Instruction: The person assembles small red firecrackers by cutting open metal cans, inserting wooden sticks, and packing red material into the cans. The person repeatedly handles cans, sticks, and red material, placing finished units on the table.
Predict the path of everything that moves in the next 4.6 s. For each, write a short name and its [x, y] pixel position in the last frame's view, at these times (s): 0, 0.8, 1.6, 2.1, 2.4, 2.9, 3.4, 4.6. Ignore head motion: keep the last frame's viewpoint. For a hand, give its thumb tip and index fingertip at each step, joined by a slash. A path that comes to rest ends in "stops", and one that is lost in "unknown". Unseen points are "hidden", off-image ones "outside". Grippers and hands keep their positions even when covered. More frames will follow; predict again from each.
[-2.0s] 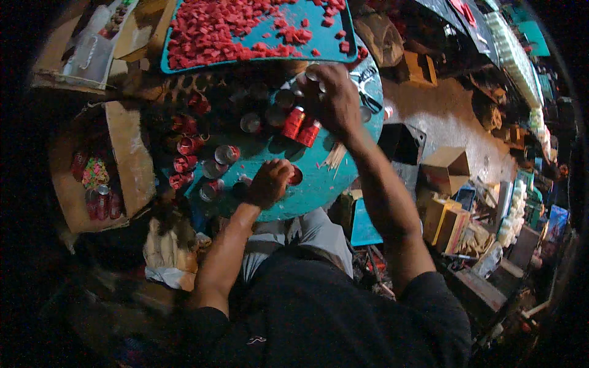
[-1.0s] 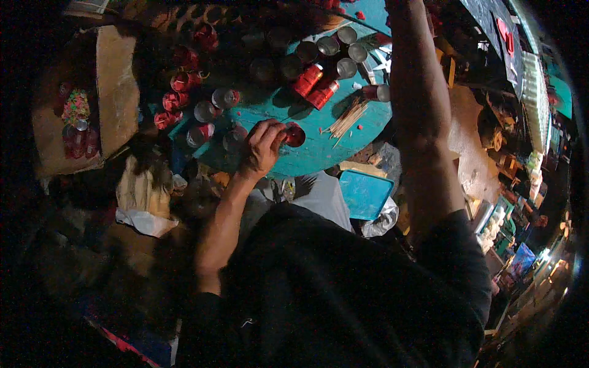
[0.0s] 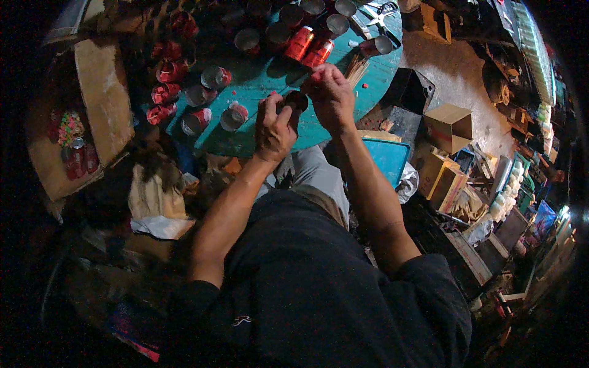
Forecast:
cut-open red can: [295, 101] [294, 102] [293, 101] [294, 103] [294, 102] [293, 106] [288, 108] [412, 14]
handful of red chunks: [317, 76] [298, 105] [295, 104] [293, 105] [295, 102] [294, 104] [292, 104] [422, 12]
left hand: [286, 119]/[287, 107] [288, 100]/[288, 94] [281, 120]/[286, 102] [287, 121]/[283, 101] [295, 123]/[290, 104] [300, 119]/[284, 90] [299, 114]/[287, 90] [470, 268]/[500, 229]
right hand: [328, 68]/[314, 71] [301, 113]/[304, 105] [291, 113]/[298, 107] [307, 114]/[306, 104] [304, 106]/[300, 91] [323, 119]/[322, 112] outside [408, 23]/[416, 6]

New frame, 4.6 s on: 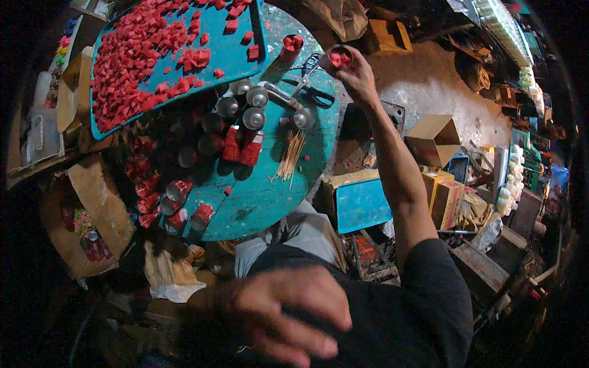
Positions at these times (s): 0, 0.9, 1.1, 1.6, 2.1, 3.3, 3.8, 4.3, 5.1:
cut-open red can: [336, 60] [305, 51] stops
handful of red chunks: [340, 58] [311, 41] stops
red can with silver base: [300, 119] [307, 121] [296, 121] [247, 207] [248, 222] [250, 229] [238, 230] [217, 226] [214, 227]
thin wooden stick: hidden hidden hidden hidden [300, 137] [258, 197] [287, 199] [241, 245] [237, 246]
left hand: [295, 364]/[327, 346] outside [265, 267]/[274, 237] [257, 208]/[246, 193] [262, 233]/[249, 210] [261, 243]/[254, 212] [250, 238]/[239, 208] [229, 225]/[213, 204] [223, 223]/[210, 206]
right hand: [335, 72]/[339, 47] [310, 118]/[307, 96] [303, 137]/[305, 119] [305, 143]/[311, 142] [302, 133]/[308, 132] [258, 194]/[258, 192] [271, 209]/[268, 203] [269, 260]/[260, 243] [265, 251]/[258, 246]

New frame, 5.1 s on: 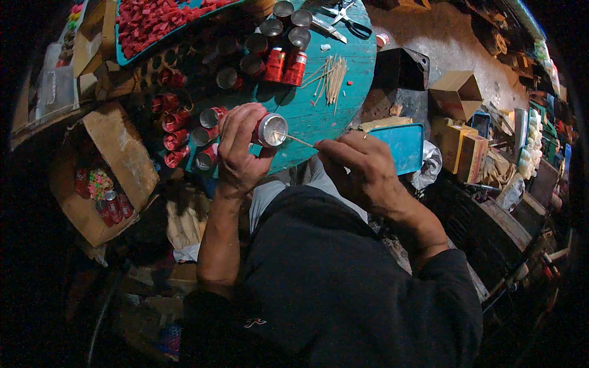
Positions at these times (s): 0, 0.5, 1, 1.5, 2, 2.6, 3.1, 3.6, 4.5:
red can with silver base: [269, 130] [270, 132] [283, 140] [290, 145] [277, 141] [296, 120] [293, 125] [286, 134] [288, 133]
thin wooden stick: [302, 142] [301, 140] [302, 139] [313, 123] [321, 110] stops
large dark-handled scissors: [346, 18] [346, 18] [346, 18] [346, 18] [346, 18] [366, 34] [381, 116] [358, 128] [319, 121]
left hand: [273, 135]/[263, 109] [276, 136]/[267, 111] [277, 149]/[282, 120] [280, 155]/[288, 125] [286, 151]/[272, 126] [303, 127]/[293, 100] [295, 132]/[296, 104] [288, 144]/[289, 111] [283, 145]/[286, 126]
right hand: [327, 156]/[323, 147] [327, 161]/[322, 144] [319, 154]/[315, 135] [313, 158]/[305, 142] [325, 79]/[328, 70] [364, 56]/[367, 43] [379, 142]/[369, 124] [367, 155]/[353, 127] [354, 154]/[336, 127]

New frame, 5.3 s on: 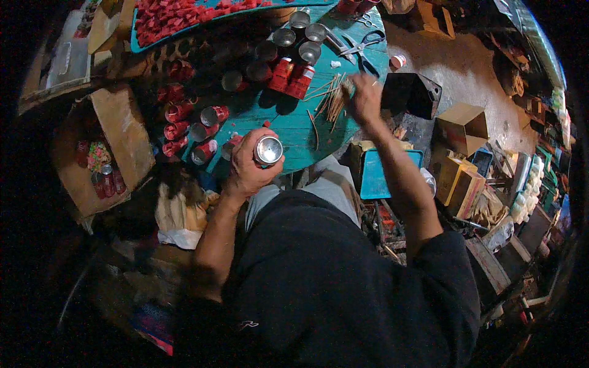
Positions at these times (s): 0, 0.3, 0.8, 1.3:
red can with silver base: [268, 151] [267, 152] [256, 151] [259, 153]
thin wooden stick: [314, 130] [306, 125] [274, 170] [264, 174]
left hand: [280, 157]/[271, 134] [281, 159]/[271, 134] [263, 154]/[256, 132] [265, 154]/[259, 133]
right hand: [340, 89]/[347, 77] [311, 133]/[314, 131] [300, 171]/[294, 159] [285, 171]/[282, 160]

